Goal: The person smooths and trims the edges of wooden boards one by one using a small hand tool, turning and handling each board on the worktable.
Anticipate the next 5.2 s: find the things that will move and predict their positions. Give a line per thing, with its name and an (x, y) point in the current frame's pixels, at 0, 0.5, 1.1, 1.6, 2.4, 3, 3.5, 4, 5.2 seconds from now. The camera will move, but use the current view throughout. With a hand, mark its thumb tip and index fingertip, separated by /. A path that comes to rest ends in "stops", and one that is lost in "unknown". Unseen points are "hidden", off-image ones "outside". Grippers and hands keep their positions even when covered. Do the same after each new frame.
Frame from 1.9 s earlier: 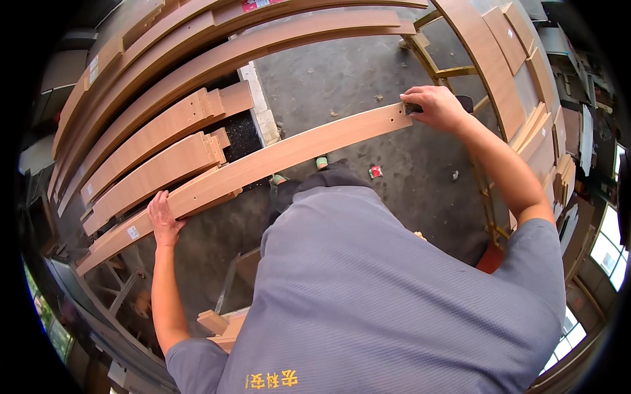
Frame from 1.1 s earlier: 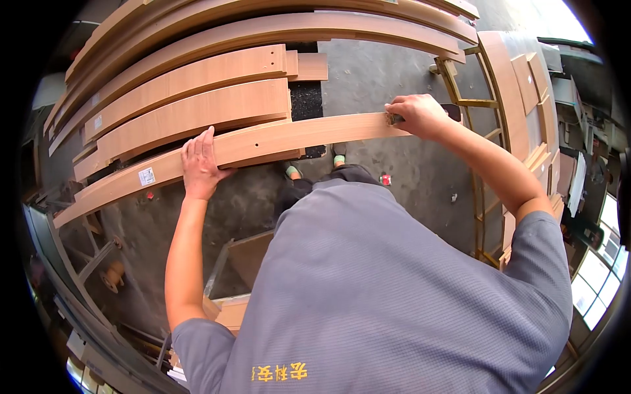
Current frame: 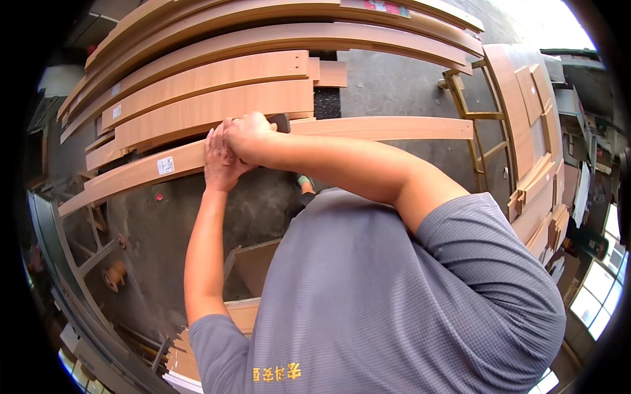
small dark hand scraper: (274, 123) (511, 128) (498, 141) (477, 142) (520, 155) (497, 141) (432, 139) (234, 147) (197, 139)
long wooden board with centre label: (177, 163) (198, 150) (205, 147) (204, 147) (208, 147) (235, 139) (181, 154) (186, 152) (177, 156)
left hand: (265, 151)/(241, 107) (266, 154)/(250, 108) (256, 157)/(245, 110) (257, 155)/(248, 109) (263, 156)/(254, 109) (470, 165)/(482, 138) (211, 149)/(184, 134) (150, 160)/(129, 155) (154, 164)/(130, 155)
right hand: (253, 142)/(251, 134) (493, 130)/(492, 128) (485, 145)/(484, 134) (463, 145)/(463, 134) (505, 150)/(503, 148) (493, 146)/(495, 128) (423, 145)/(413, 127) (219, 153)/(220, 150) (188, 146)/(187, 129)

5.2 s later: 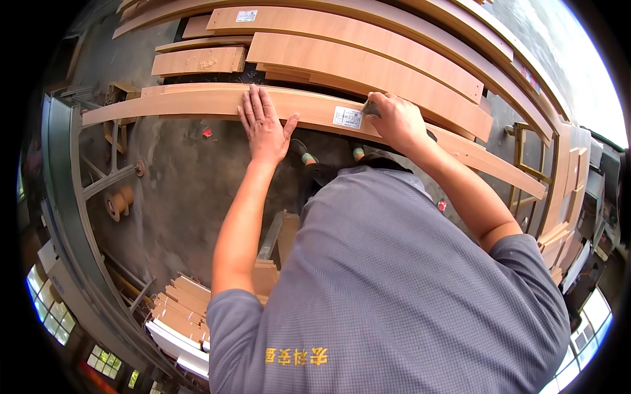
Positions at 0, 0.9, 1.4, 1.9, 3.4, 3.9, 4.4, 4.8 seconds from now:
small dark hand scraper: (389, 114) (450, 162) (333, 127) (387, 122) (364, 120) (258, 98) (163, 99) (333, 107)
long wooden board with centre label: (345, 117) (344, 117) (343, 116) (343, 116) (334, 114) (317, 109) (236, 102) (310, 109)
left hand: (299, 111)/(260, 85) (262, 125)/(232, 95) unknown
right hand: (372, 115)/(374, 96) (444, 167)/(442, 148) (321, 130)/(316, 119) (377, 122)/(380, 102) (355, 123)/(352, 99) (250, 106)/(248, 88) (154, 105)/(155, 98) (324, 112)/(323, 90)

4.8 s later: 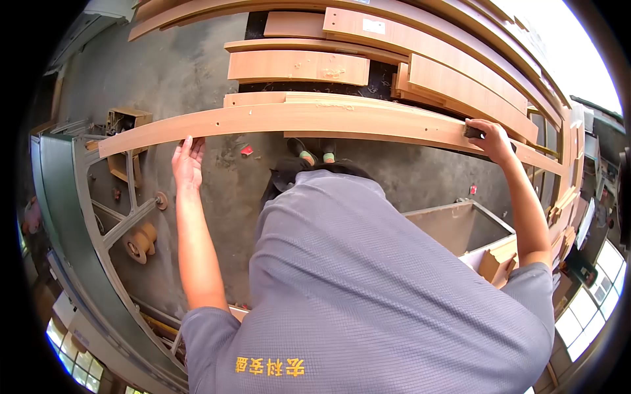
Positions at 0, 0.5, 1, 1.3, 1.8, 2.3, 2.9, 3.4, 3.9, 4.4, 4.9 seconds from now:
small dark hand scraper: (479, 135) (374, 114) (205, 116) (156, 126) (94, 137) (200, 132) (107, 147) (232, 127) (431, 144) (481, 174) (507, 170)
long wooden board with centre label: (454, 133) (430, 125) (264, 118) (190, 123) (155, 130) (216, 122) (155, 118) (388, 122) (449, 129) (473, 140) (457, 137)
left hand: (188, 134)/(190, 130) (173, 137)/(177, 130) (134, 145)/(134, 138) (136, 143)/(137, 135) (126, 145)/(132, 138) (98, 155)/(115, 145) (100, 162)/(113, 146) (110, 140)/(103, 142) (300, 124)/(294, 86) (405, 142)/(417, 107) (418, 145)/(444, 119)
right hand: (471, 138)/(468, 119) (362, 122)/(357, 102) (203, 123)/(199, 109) (154, 131)/(152, 120) (93, 145)/(94, 133) (203, 140)/(196, 122) (106, 151)/(107, 145) (208, 136)/(210, 129) (401, 140)/(399, 136) (475, 178)/(489, 159) (506, 176)/(515, 150)

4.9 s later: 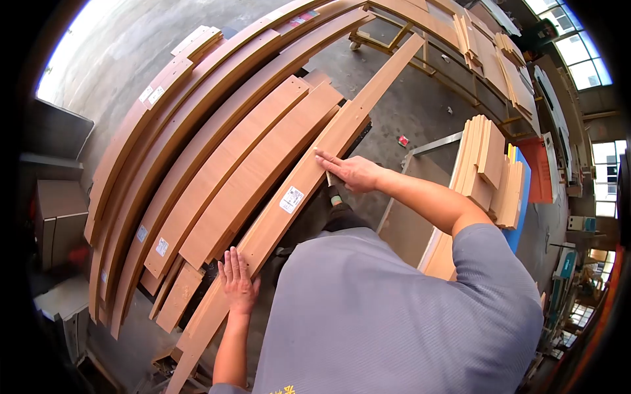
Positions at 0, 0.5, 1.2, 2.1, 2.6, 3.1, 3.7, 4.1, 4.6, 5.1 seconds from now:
small dark hand scraper: (337, 177) (402, 78) (374, 100) (275, 44) (275, 67) (255, 60) (252, 58) (342, 64) (385, 82) (399, 68)
long wooden board with centre label: (291, 200) (285, 206) (295, 199) (170, 161) (191, 148) stops
long wooden board with end label: (158, 138) (158, 138) (158, 138) (158, 138) (158, 138) (175, 157) (175, 169) (220, 209) (274, 229) (263, 240)
left hand: (257, 274)/(238, 250) (289, 225)/(260, 201) (290, 222)/(270, 204) (171, 173)/(159, 159) (168, 201)/(155, 184) (161, 167)/(147, 153) (151, 184)/(140, 169) (207, 220)/(180, 206) (259, 259)/(243, 231) (272, 249)/(225, 251)
right hand: (348, 178)/(318, 155) (404, 84)/(395, 65) (379, 103)/(359, 88) (282, 50)/(263, 43) (276, 73)/(254, 63) (255, 64)/(239, 53) (246, 65)/(237, 56) (346, 78)/(328, 60) (384, 88)/(370, 73) (400, 73)/(390, 64)

